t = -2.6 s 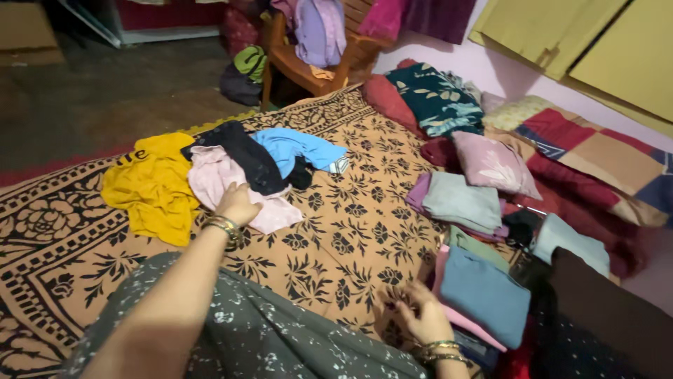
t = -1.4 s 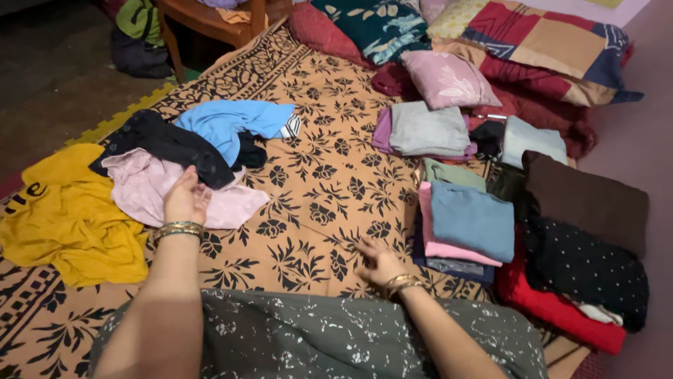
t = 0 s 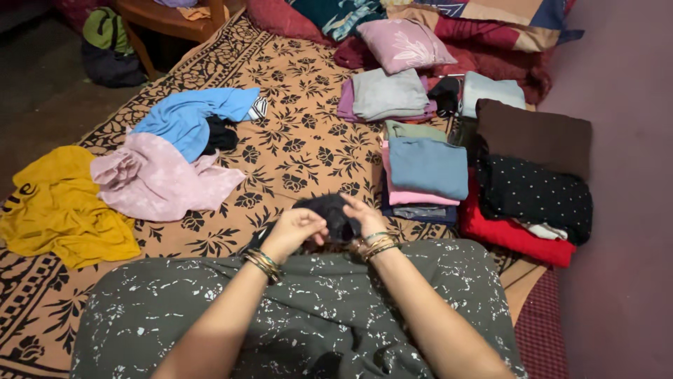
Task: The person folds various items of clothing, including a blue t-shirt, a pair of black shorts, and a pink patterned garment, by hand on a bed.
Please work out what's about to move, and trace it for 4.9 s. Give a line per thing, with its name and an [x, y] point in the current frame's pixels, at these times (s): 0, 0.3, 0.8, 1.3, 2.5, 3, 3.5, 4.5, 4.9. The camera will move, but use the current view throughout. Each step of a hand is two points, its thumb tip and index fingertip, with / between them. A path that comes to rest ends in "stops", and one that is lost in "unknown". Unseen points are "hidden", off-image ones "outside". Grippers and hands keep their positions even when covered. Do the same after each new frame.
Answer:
black patterned shorts: [326, 214] [297, 201] [332, 217] [318, 214] [318, 207] [338, 211] [355, 231] [335, 204] [308, 213]
left hand: [322, 226]/[323, 225] [256, 187]/[279, 182] [311, 224]/[322, 205] [304, 231]/[310, 217] [309, 216]/[311, 203] [327, 219]/[331, 214] [380, 293]/[373, 286] [295, 221]/[291, 212] [297, 199]/[305, 195]
right hand: [343, 210]/[335, 202] [318, 235]/[314, 228] [322, 232]/[321, 221] [336, 224]/[335, 209] [328, 224]/[318, 209] [337, 219]/[340, 207] [347, 217]/[343, 206] [400, 182]/[400, 176] [338, 214]/[333, 213]

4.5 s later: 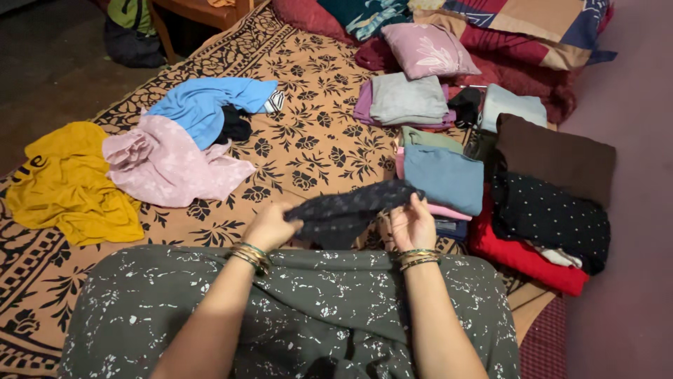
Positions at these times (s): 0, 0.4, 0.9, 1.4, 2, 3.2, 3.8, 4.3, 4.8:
black patterned shorts: [345, 212] [317, 219] [376, 209] [399, 224] [304, 213] [333, 211] [337, 219] [336, 224] [329, 219]
left hand: [303, 226]/[299, 215] [307, 203]/[315, 199] [355, 257]/[372, 235] [379, 279]/[392, 267] [259, 190]/[256, 184] [302, 196]/[310, 189] [308, 215]/[304, 199] [322, 225]/[321, 204] [304, 194]/[304, 192]
right hand: [414, 194]/[414, 188] [346, 222]/[342, 220] [345, 225]/[351, 206] [374, 208]/[372, 197] [353, 215]/[346, 219] [369, 200]/[365, 194] [375, 200]/[372, 198] [366, 215]/[358, 212] [359, 206]/[366, 194]

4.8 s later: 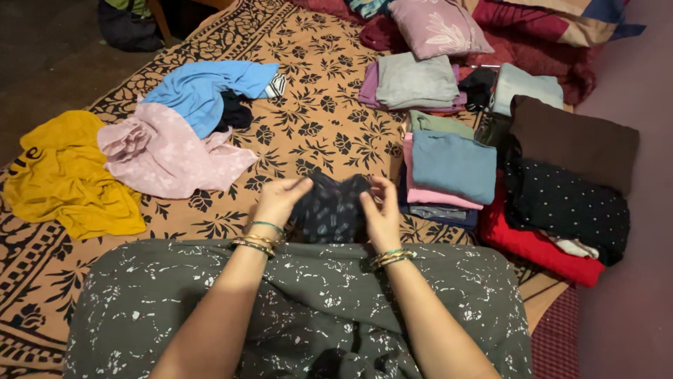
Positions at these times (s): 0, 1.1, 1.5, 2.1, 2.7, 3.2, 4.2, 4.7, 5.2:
black patterned shorts: [332, 208] [326, 198] [326, 230] [336, 218] [344, 200] [326, 154] [317, 170] stops
left hand: [306, 183]/[306, 180] [271, 124]/[265, 139] [284, 170]/[274, 165] [270, 114]/[289, 132] [274, 141]/[261, 130] [262, 111]/[258, 96] [287, 221]/[287, 219] [297, 225]/[297, 212] [304, 241]/[296, 224]
right hand: [363, 195]/[370, 182] [399, 133]/[396, 147] [407, 167]/[401, 161] [410, 169]/[406, 149] [423, 139]/[437, 112] [381, 85]/[393, 75] [377, 217]/[375, 216] [381, 205]/[384, 207] [381, 213]/[386, 209]

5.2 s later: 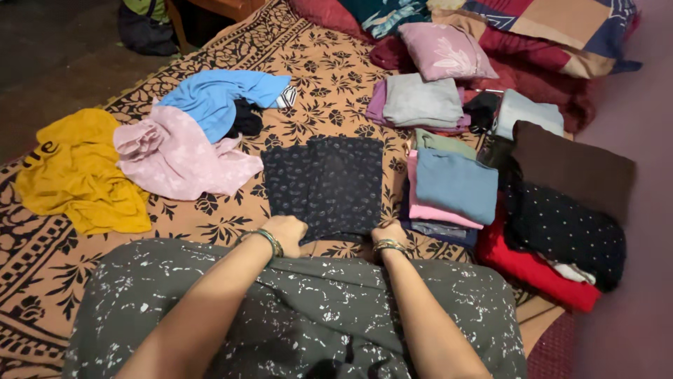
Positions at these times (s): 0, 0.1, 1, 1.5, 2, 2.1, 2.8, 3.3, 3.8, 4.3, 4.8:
black patterned shorts: [325, 187] [325, 188] [324, 181] [322, 184] [315, 178] [310, 180] [318, 205] [308, 198] [308, 199] [312, 190] [311, 184]
left hand: [305, 254]/[298, 236] [307, 230]/[293, 222] [278, 161]/[268, 154] [255, 155]/[247, 158] [262, 154]/[250, 145] [287, 161]/[283, 154] [331, 175]/[306, 145] [344, 204]/[342, 175] [344, 198]/[340, 168] [361, 236]/[363, 236] [340, 176]/[337, 180]
right hand: [381, 230]/[386, 227] [380, 229]/[387, 224] [284, 246]/[286, 228] [285, 242]/[283, 234] [290, 225]/[292, 213] [319, 196]/[319, 190] [333, 137]/[338, 131] [316, 137]/[321, 134] [351, 139]/[355, 139] [384, 142]/[386, 138] [357, 135]/[355, 133]

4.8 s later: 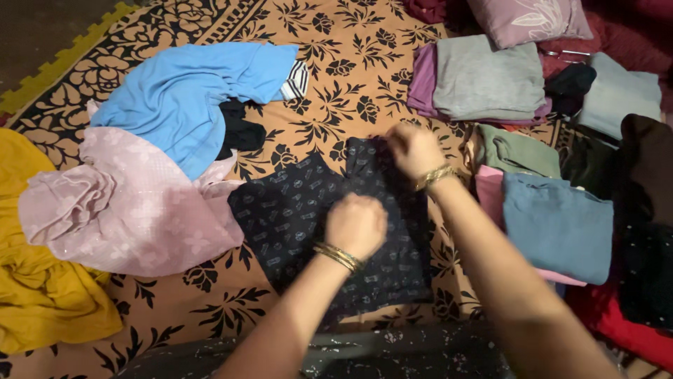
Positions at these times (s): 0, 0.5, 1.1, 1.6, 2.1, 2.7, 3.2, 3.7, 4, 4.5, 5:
black patterned shorts: [331, 230] [331, 230] [331, 230] [331, 230] [331, 230] [331, 230] [350, 237] [327, 230] [315, 224] [315, 233] [309, 217]
left hand: [381, 216]/[376, 220] [342, 191]/[342, 188] [339, 186]/[335, 181] [345, 187]/[341, 187] [356, 194]/[351, 186] [352, 194]/[344, 163] [340, 234]/[324, 203] [319, 227]/[307, 214] [289, 213]/[299, 233] [310, 266]/[300, 255] [318, 222]/[313, 210]
right hand: [395, 142]/[392, 139] [360, 189]/[360, 185] [361, 183]/[361, 179] [359, 191]/[359, 188] [369, 177]/[363, 168] [373, 193]/[371, 164] [406, 264]/[431, 259] [370, 241]/[379, 206] [305, 317]/[295, 273] [316, 335]/[305, 296] [316, 351]/[305, 320]

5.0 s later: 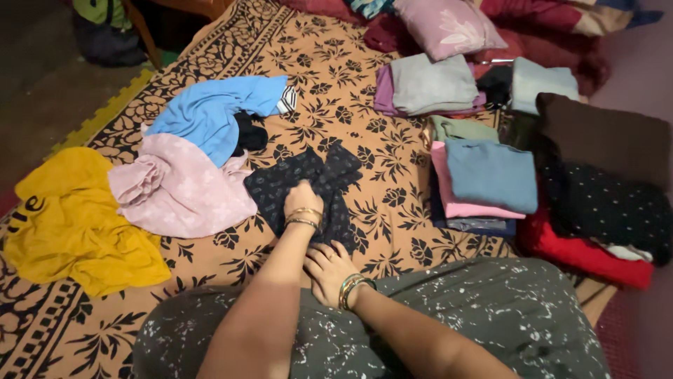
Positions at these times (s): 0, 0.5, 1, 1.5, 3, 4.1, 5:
black patterned shorts: [305, 192] [306, 203] [296, 206] [304, 214] [311, 218] [332, 226] [331, 223]
left hand: [312, 194]/[307, 187] [253, 157]/[246, 165] [243, 166]/[243, 172] [285, 176]/[263, 162] [352, 277]/[351, 257] [294, 204]/[312, 204] [362, 277]/[349, 216]
right hand: [315, 282]/[305, 258] [316, 279]/[303, 255] [319, 282]/[316, 263] [334, 291]/[326, 256] [377, 234]/[360, 248] [362, 219]/[377, 200] [351, 225]/[356, 235]

